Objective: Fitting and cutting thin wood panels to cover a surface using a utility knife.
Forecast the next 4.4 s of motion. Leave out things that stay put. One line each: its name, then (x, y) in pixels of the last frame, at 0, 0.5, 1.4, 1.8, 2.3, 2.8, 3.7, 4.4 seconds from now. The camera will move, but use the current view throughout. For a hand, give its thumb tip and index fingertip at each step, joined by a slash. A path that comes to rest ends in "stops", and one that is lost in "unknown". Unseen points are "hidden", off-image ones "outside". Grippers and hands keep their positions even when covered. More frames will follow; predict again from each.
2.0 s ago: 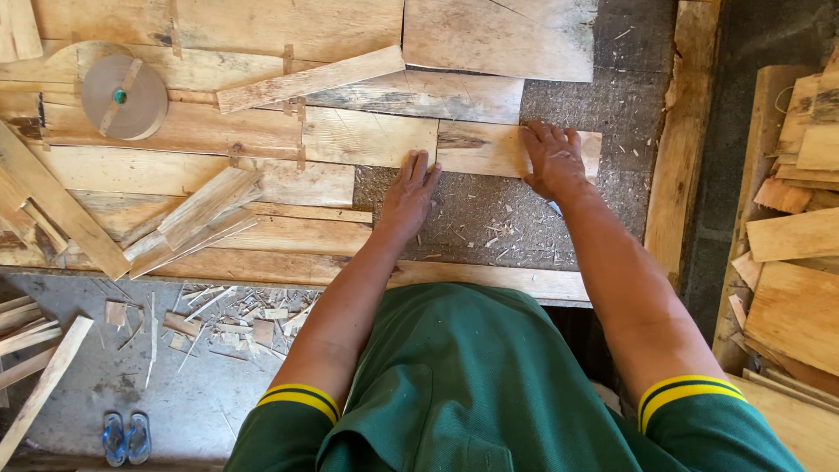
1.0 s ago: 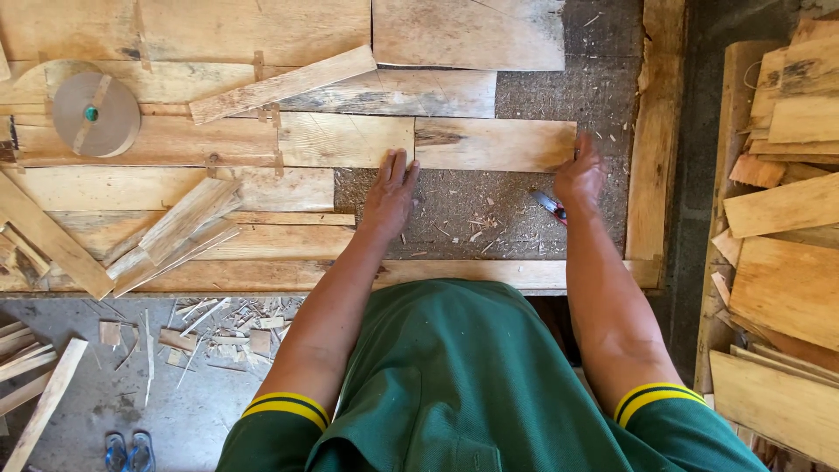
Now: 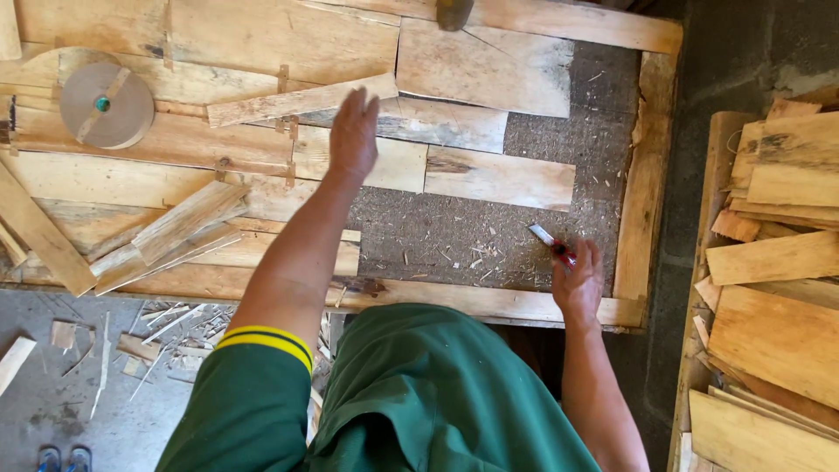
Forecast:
long narrow wood strip: (302, 101) (292, 100) (236, 95) stops
red utility knife: (560, 250) (546, 242) (544, 242) (549, 240) (550, 240) (551, 245) (562, 240) (562, 246)
left hand: (362, 122)/(376, 99) (341, 91)/(350, 72) (390, 130)/(399, 105) (422, 191)/(429, 173) (413, 189)/(428, 173) (427, 195)/(433, 169) (476, 189)/(460, 142) (476, 193)/(464, 146)

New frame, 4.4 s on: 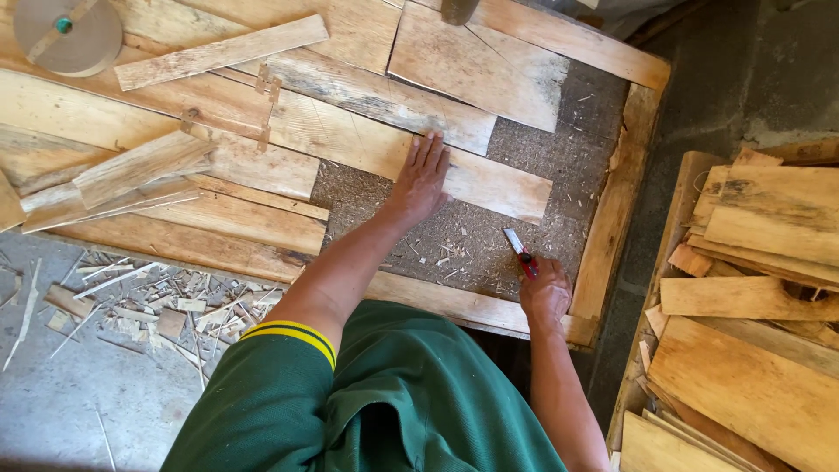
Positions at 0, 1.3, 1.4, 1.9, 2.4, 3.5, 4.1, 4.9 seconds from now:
red utility knife: (526, 260) (525, 282) (518, 284) (481, 281) (473, 266) (414, 229) (324, 171) (253, 120)
roll of brown paper tape: (67, 28) (67, 28) (62, 22) (61, 27) (132, 48) (192, 104) stops
left hand: (450, 196)/(445, 146) (139, 71)/(109, 54) (138, 59)/(100, 37) (130, 51)/(62, 6) (168, 107)/(143, 55) (254, 123)/(258, 118) (226, 114)/(235, 89) (211, 119)/(209, 80)
right hand: (525, 279)/(538, 258) (513, 293)/(527, 288) (507, 297)/(522, 291) (468, 292)/(487, 282) (461, 278)/(477, 268) (405, 239)/(411, 224) (327, 181)/(333, 165) (283, 129)/(253, 111)

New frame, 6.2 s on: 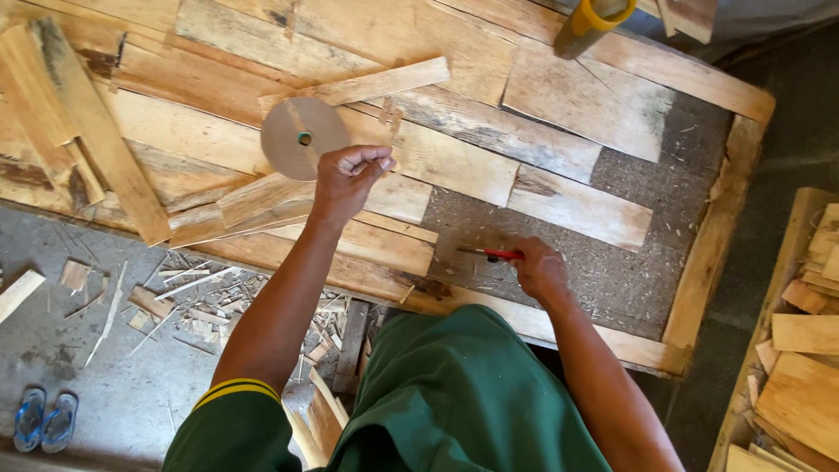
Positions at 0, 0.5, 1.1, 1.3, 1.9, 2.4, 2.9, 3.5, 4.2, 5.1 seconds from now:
short piece of brown tape: (392, 163) (525, 174) (592, 86) (600, 46) (582, 19) (607, 6) (610, 12) (612, 12) (597, 8) (578, 63)
left hand: (386, 161)/(389, 152) (518, 164)/(520, 159) (595, 79)/(600, 46) (602, 39)/(601, 12) (595, 14)/(536, 37) (593, 3)/(539, 25) outside/(540, 21) (601, 5)/outside (582, 5)/outside (569, 64)/(543, 49)
right hand: (509, 260)/(511, 253) (538, 193)/(540, 182) (593, 89)/(591, 93) (605, 52)/(603, 53) (604, 17)/outside (627, 2)/outside (627, 8)/outside (626, 10)/outside (610, 54)/outside (591, 58)/(608, 38)

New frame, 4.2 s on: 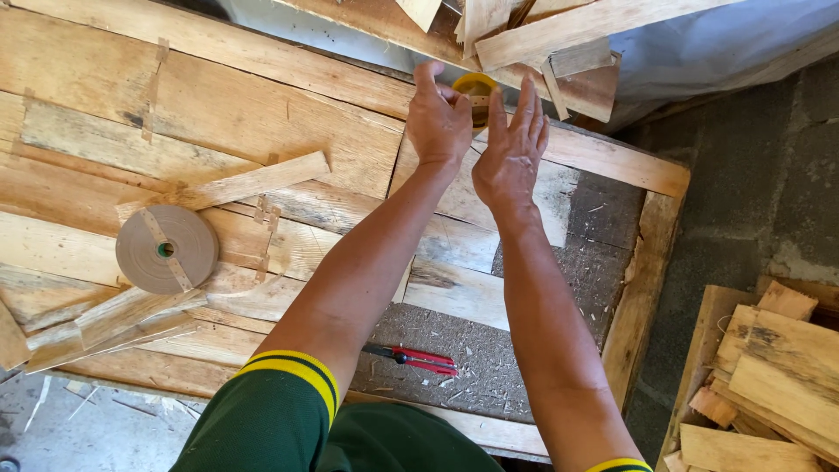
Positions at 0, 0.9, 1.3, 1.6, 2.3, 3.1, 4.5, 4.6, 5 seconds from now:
short piece of brown tape: (478, 101) (452, 173) (459, 229) (436, 260) (419, 251) (415, 260) stops
left hand: (462, 96)/(440, 68) (439, 174)/(413, 153) (398, 250)/(393, 237) (405, 292)/(397, 254) (401, 284)/(398, 252) (408, 297)/(416, 260) (408, 298)/(416, 261) (408, 298)/(415, 261) (411, 297)/(401, 250)
right hand: (500, 149)/(497, 88) (461, 170)/(485, 143) (470, 225)/(491, 208) (449, 256)/(467, 236) (424, 250)/(423, 223) (421, 250)/(423, 227) (423, 245)/(439, 234) (426, 246)/(442, 233) (434, 277)/(438, 255)

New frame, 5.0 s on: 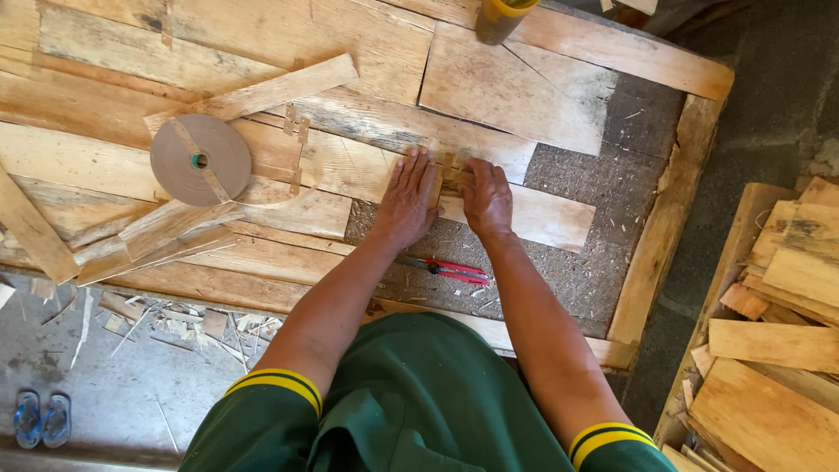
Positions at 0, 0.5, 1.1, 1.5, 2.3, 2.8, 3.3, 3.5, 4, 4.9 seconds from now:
yellow cup with sponge: (503, 14) (503, 14) outside outside outside (504, 58) (484, 97) (483, 99) (496, 91) (496, 91)
left hand: (441, 210)/(430, 160) (442, 208)/(429, 158) (440, 209)/(446, 129) (435, 209)/(452, 116) (436, 210)/(445, 117) (431, 213)/(441, 123) (427, 217)/(440, 134) (429, 218)/(437, 131) (431, 217)/(439, 130) (446, 208)/(443, 160)
right hand: (464, 187)/(469, 163) (493, 80)/(538, 35) (485, 16)/outside (484, 15)/outside (494, 11)/outside (491, 80)/outside (472, 124)/(515, 53) (470, 127)/(515, 52) (468, 142)/(520, 51) (455, 153)/(475, 154)

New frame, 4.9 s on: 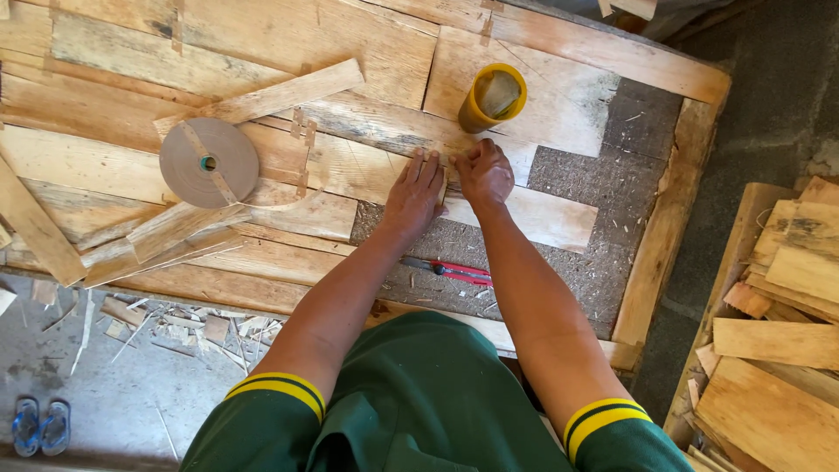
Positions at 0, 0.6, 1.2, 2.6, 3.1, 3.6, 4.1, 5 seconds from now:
left hand: (445, 212)/(441, 165) (446, 212)/(441, 166) (444, 210)/(453, 166) (444, 212)/(438, 153) stops
right hand: (453, 158)/(473, 159) (452, 159)/(474, 154) (452, 156)/(473, 155) (452, 159)/(476, 158) (450, 170)/(477, 154) (451, 177)/(475, 156) (448, 177)/(476, 158) (448, 170)/(476, 156)

